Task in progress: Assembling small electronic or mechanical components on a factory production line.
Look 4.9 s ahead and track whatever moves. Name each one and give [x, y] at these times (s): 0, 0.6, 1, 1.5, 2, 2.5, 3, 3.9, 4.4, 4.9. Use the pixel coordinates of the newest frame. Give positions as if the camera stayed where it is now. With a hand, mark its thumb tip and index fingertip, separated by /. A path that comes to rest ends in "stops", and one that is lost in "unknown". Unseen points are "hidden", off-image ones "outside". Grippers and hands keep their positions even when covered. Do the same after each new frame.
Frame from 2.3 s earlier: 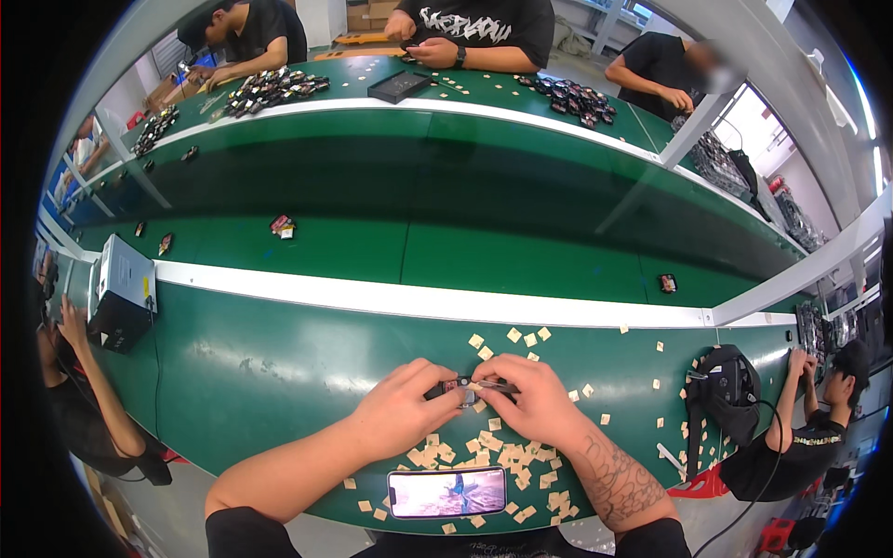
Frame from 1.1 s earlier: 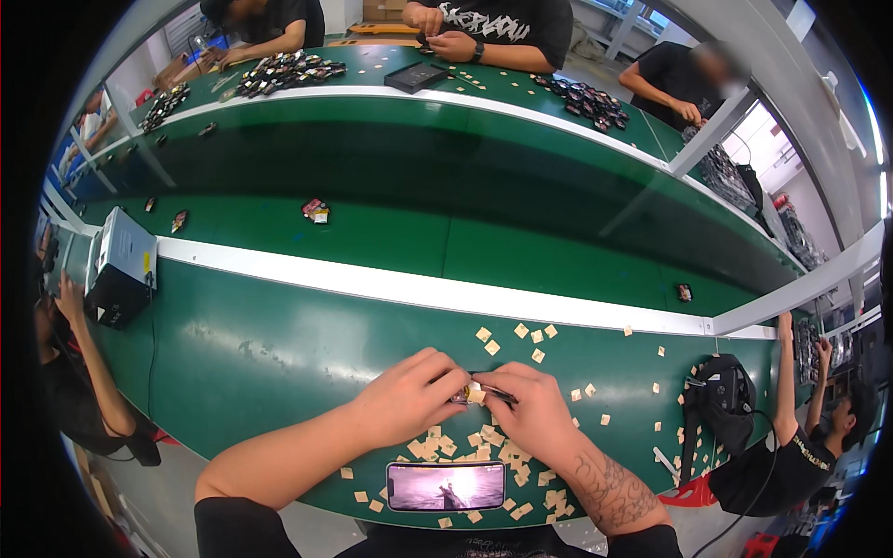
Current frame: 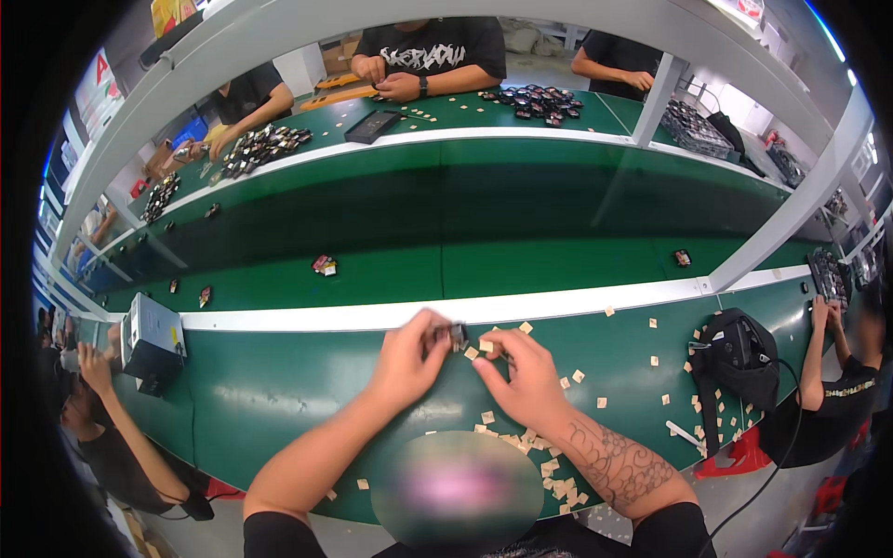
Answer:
small black electronic module: [458, 336] [446, 261] stops
small black electronic module: [325, 265] [336, 262] [342, 260] [443, 372] [441, 368] [445, 371] [446, 371] [445, 379] stops
left hand: [448, 342]/[445, 328] [355, 281]/[346, 252] [350, 270]/[350, 244] [451, 394]/[459, 355] [452, 397]/[458, 359] [454, 398]/[461, 361] [449, 401]/[456, 362] [450, 402]/[455, 370] [453, 406]/[455, 380] [453, 407]/[462, 389]
right hand: [478, 365]/[480, 342] [481, 359]/[486, 362] [481, 358]/[481, 356] [485, 367]/[484, 366] [490, 397]/[465, 379] [480, 389]/[474, 381] [484, 367]/[486, 365] [483, 358]/[487, 353] [475, 385]/[472, 371] [483, 390]/[472, 373]

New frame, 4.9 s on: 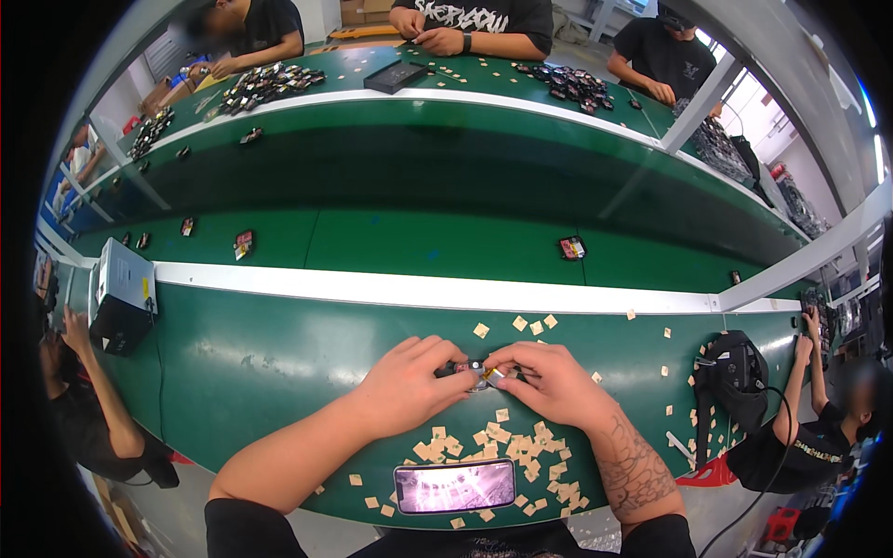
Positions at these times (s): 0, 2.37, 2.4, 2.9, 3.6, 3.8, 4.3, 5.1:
metal tweezers: [519, 371] [501, 391] [502, 390] [519, 375] [494, 374] stops
left hand: [461, 398]/[475, 379] [458, 397]/[469, 375] [458, 397]/[469, 375] [460, 400]/[467, 384] [458, 399]/[462, 386] [459, 400]/[458, 387] [463, 397]/[468, 375] [459, 403]/[467, 375]

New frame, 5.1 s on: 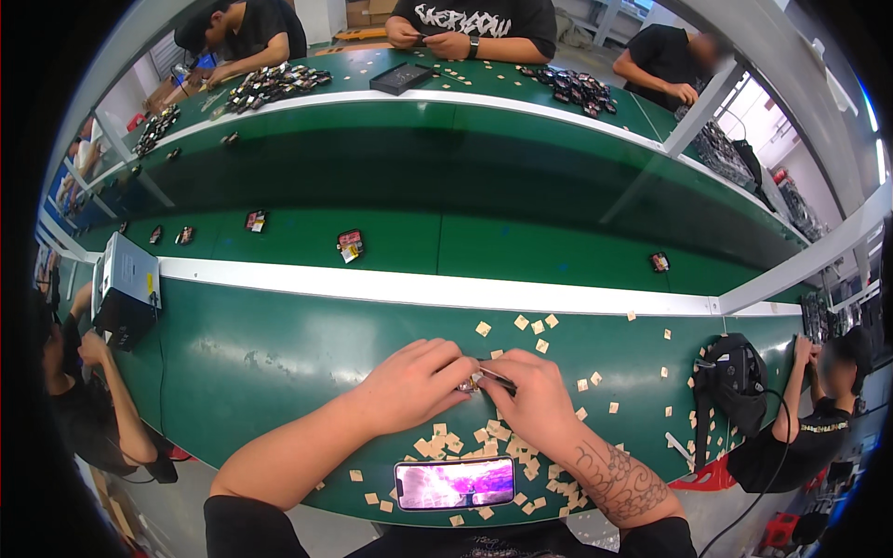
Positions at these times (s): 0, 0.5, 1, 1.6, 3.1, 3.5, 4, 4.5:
small black electronic module: [472, 379] [472, 371] [467, 363] [465, 340] [584, 248] stops
small black electronic module: [349, 246] [349, 246] [349, 246] [349, 246] [470, 385] stops
metal tweezers: [498, 377] [517, 365] [523, 364] hidden hidden hidden [503, 388] [497, 392]
left hand: [461, 400]/[469, 373] [468, 394]/[477, 375] [468, 372]/[477, 351] [480, 371]/[493, 329] [460, 404]/[473, 362] [464, 406]/[475, 369] [460, 403]/[472, 366] [459, 402]/[472, 369]
right hand: [483, 380]/[480, 365] [484, 373]/[482, 356] [482, 368]/[481, 352] [500, 349]/[504, 326] [493, 399]/[480, 394] [498, 396]/[489, 388] [494, 388]/[496, 378] [492, 390]/[484, 377]

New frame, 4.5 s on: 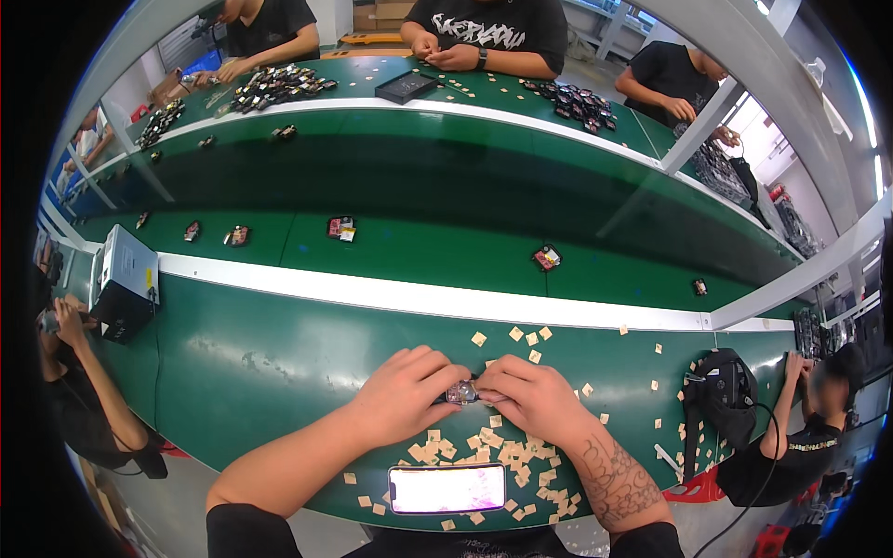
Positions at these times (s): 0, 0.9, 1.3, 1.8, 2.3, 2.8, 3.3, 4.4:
small black electronic module: [462, 393] [465, 388] [463, 393] [460, 393] [485, 388] [526, 332] [532, 334] [509, 347]
metal tweezers: [490, 400] [486, 395] [480, 398] [485, 393] [505, 383] [533, 353] [539, 344] [531, 355]
left hand: [452, 409]/[466, 378] [449, 412]/[458, 392] [450, 411]/[459, 388] [453, 411]/[462, 379] [461, 404]/[465, 376] [484, 331]/[490, 315] [497, 334]/[502, 322] [495, 345]/[488, 340]
right hand: [485, 399]/[478, 386] [486, 396]/[475, 379] [476, 398]/[471, 380] [472, 394]/[467, 382] [474, 390]/[474, 373] [511, 349]/[517, 323] [513, 342]/[519, 335] [505, 349]/[509, 351]

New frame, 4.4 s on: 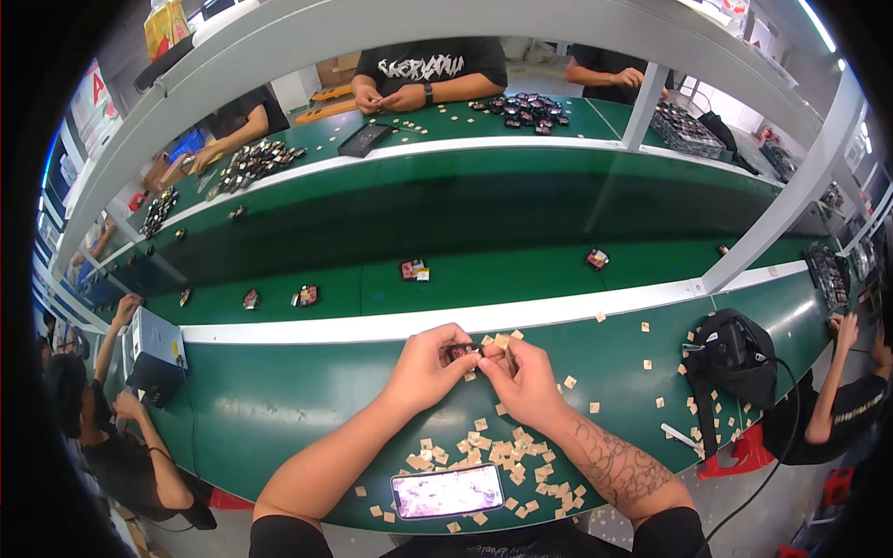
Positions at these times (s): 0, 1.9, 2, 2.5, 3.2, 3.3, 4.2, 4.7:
small black electronic module: [463, 354] hidden hidden [420, 275] stops
small black electronic module: [414, 269] [414, 269] [463, 267] [439, 385] [435, 396] stops
left hand: [474, 357]/[468, 354] [441, 274]/[444, 248] [459, 279]/[469, 239] [441, 403]/[450, 359] [444, 413]/[451, 367] [446, 415]/[454, 368] [448, 420]/[452, 370] [444, 420]/[446, 367]
right hand: [481, 359]/[487, 360] [504, 342]/[497, 335] [499, 344]/[494, 340] [473, 389]/[470, 383] [475, 419]/[454, 401] [478, 417]/[460, 400] [468, 402]/[463, 396] [479, 410]/[477, 405]

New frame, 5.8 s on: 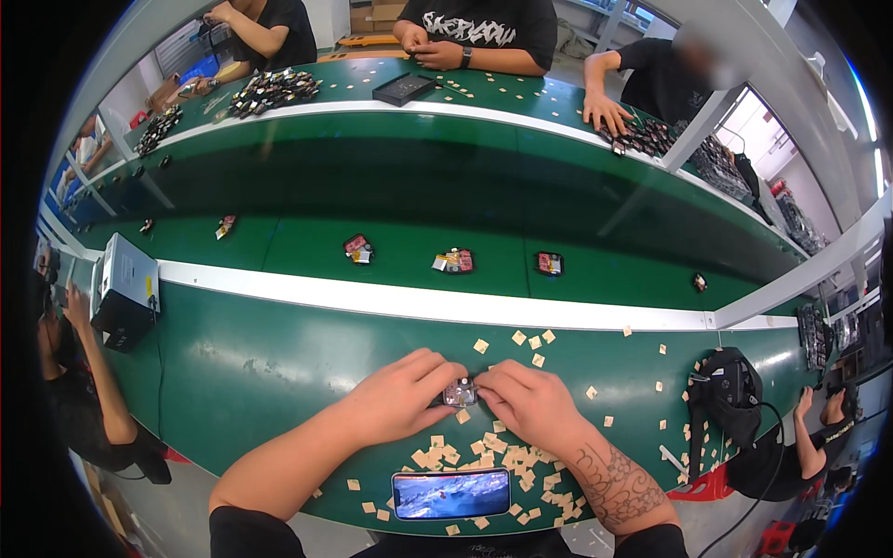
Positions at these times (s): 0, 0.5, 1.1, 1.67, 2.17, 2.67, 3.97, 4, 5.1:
small black electronic module: [459, 393] [463, 390] [462, 395] [463, 394] [482, 395] [517, 298] [570, 237] stops
small black electronic module: [456, 261] [456, 261] [456, 261] [456, 261] [456, 261] [456, 261] [485, 374] [478, 376] [457, 382]
metal tweezers: [500, 399] [501, 394] [492, 399] [488, 395] hidden hidden hidden hidden [511, 380]
left hand: [450, 413]/[463, 376] [436, 413]/[457, 398] [450, 414]/[457, 393] [453, 412]/[456, 394] [455, 407]/[467, 390] [489, 294]/[489, 278] [456, 398]/[476, 347] [456, 396]/[476, 347] [461, 399]/[469, 361]
right hand: [480, 398]/[478, 384] [491, 398]/[480, 382] [480, 399]/[474, 382] [474, 393]/[472, 379] [481, 385]/[479, 364] [514, 352]/[521, 339] [488, 388]/[474, 378] [484, 393]/[470, 383] [497, 381]/[496, 368]

